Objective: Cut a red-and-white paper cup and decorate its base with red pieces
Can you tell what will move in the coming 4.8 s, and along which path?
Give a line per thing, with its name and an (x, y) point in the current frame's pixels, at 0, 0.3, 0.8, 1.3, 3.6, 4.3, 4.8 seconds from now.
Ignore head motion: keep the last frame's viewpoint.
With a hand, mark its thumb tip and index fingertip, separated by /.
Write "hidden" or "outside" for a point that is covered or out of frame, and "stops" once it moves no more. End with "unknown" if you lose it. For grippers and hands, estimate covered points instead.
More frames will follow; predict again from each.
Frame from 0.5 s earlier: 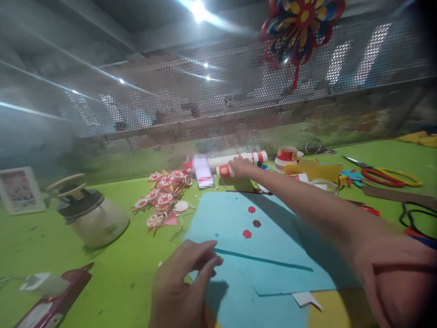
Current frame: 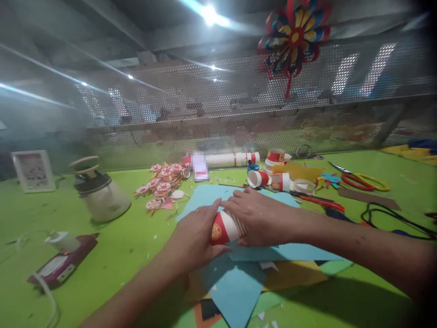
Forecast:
red-and-white paper cup: (223, 229) (224, 224) (213, 210) (207, 208) hidden (208, 191) (223, 196)
short stack of red-and-white paper cups: (238, 225) (252, 219) (235, 191) (227, 169) stops
scissors with red and yellow handles: (355, 179) (355, 179) (355, 179) (355, 179) (385, 146) (287, 219) (288, 225)
left hand: (226, 247)/(223, 200) (230, 243)/(229, 213) (218, 225)/(214, 198) (214, 221)/(208, 198) unknown
right hand: (238, 243)/(224, 214) (257, 236)/(247, 214) (239, 194)/(242, 186) (223, 174)/(223, 168) (360, 147)/(353, 144) (277, 226)/(274, 218) (282, 238)/(272, 227)

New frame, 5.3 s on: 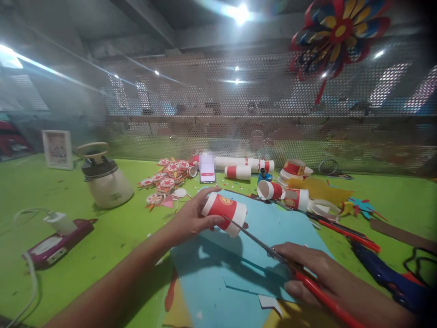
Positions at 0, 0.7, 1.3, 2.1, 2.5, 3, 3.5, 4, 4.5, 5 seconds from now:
red-and-white paper cup: (225, 213) (223, 215) (224, 218) (223, 220) (222, 219) (224, 221) (224, 224) (225, 226) (223, 223) (216, 202)
scissors with red and yellow handles: (290, 264) (290, 269) (290, 272) (289, 274) (287, 273) (287, 276) (287, 277) (285, 277) (284, 274) (288, 254)
left hand: (225, 218)/(221, 192) (222, 219)/(219, 190) (222, 222)/(222, 192) (222, 223)/(222, 193) (219, 223)/(221, 193) (222, 228)/(223, 195) (215, 227)/(222, 198) (216, 230)/(223, 201) (213, 230)/(219, 206) (212, 210)/(211, 191)
right hand: (281, 283)/(270, 268) (284, 284)/(268, 268) (288, 289)/(266, 262) (276, 284)/(272, 290) (274, 287)/(276, 291) (275, 292)/(278, 300) (272, 283)/(282, 293) (278, 281)/(283, 298) (281, 278)/(275, 287) (290, 258)/(271, 242)

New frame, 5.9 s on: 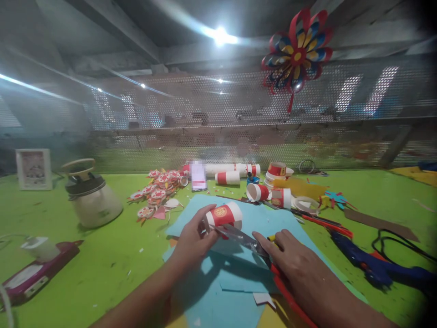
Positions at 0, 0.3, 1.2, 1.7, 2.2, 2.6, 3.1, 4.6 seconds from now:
red-and-white paper cup: (224, 218) (224, 217) (222, 212) (222, 210) (221, 211) (220, 209) (219, 208) (222, 210)
left hand: (220, 229)/(217, 208) (219, 228)/(215, 205) (213, 218)/(210, 200) (214, 217)/(210, 201) (213, 218)/(210, 201) (210, 218)/(207, 201) (209, 217)/(205, 200) (212, 213)/(220, 206)
right hand: (275, 262)/(253, 239) (273, 265)/(253, 238) (261, 279)/(249, 265) (271, 274)/(251, 240) (267, 283)/(249, 252) (265, 281)/(251, 252) (261, 282)/(250, 264) (266, 282)/(259, 286)

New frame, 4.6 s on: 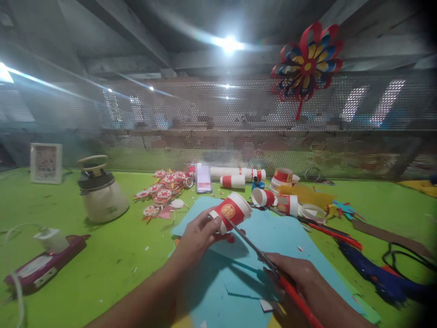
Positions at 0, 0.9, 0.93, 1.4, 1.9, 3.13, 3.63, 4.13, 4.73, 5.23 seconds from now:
left hand: (223, 214)/(229, 208) (225, 219)/(218, 201) (225, 219)/(217, 201) (229, 225)/(218, 202) (223, 216)/(235, 221) (222, 217)/(232, 213) (225, 219)/(229, 208) (223, 218)/(227, 209) (226, 220)/(226, 217) (220, 215)/(219, 213)

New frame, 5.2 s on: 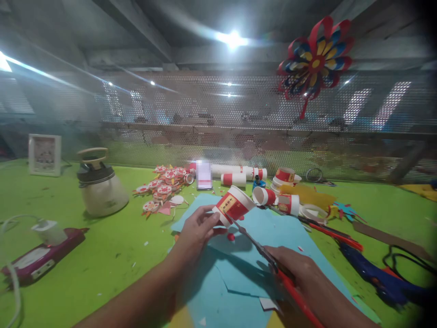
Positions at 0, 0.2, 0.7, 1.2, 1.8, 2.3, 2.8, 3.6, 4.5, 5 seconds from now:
left hand: (223, 212)/(221, 210) (227, 217)/(224, 212) (221, 210)/(222, 213) (227, 215)/(225, 215) (229, 218)/(229, 213) (226, 216)/(225, 209) (229, 218)/(227, 209) (228, 219)/(228, 211) (231, 222)/(227, 208) (224, 214)/(224, 205)
right hand: (269, 271)/(259, 268) (269, 275)/(258, 269) (276, 284)/(264, 281) (275, 283)/(269, 285) (270, 280)/(260, 272) (277, 282)/(270, 288) unknown

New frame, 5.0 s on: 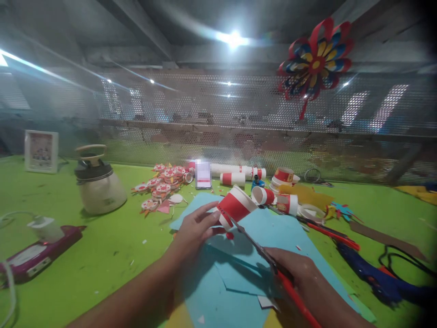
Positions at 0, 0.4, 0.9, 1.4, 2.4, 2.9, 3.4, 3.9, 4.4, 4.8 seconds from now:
red-and-white paper cup: (236, 207) (236, 207) (233, 205) (236, 207) (231, 207) (224, 210) (220, 217) stops
scissors with red and yellow handles: (275, 267) (276, 265) (274, 265) (276, 268) (276, 270) (275, 266) (279, 255) (276, 253) (275, 258) (275, 268)
left hand: (223, 212)/(224, 204) (228, 218)/(225, 206) (225, 216)/(225, 205) (231, 220)/(226, 205) (228, 219)/(224, 210) (229, 219)/(225, 210) (226, 221)/(220, 205) (225, 217)/(218, 201) (222, 214)/(220, 200) (229, 224)/(223, 202)
right hand: (271, 279)/(263, 278) (267, 274)/(256, 265) (268, 277)/(259, 275) (269, 282)/(261, 283) (271, 281)/(268, 286) (267, 271)/(259, 272) (273, 257)/(259, 250) (270, 255)/(259, 243) (266, 267)/(256, 251) (270, 282)/(255, 259)

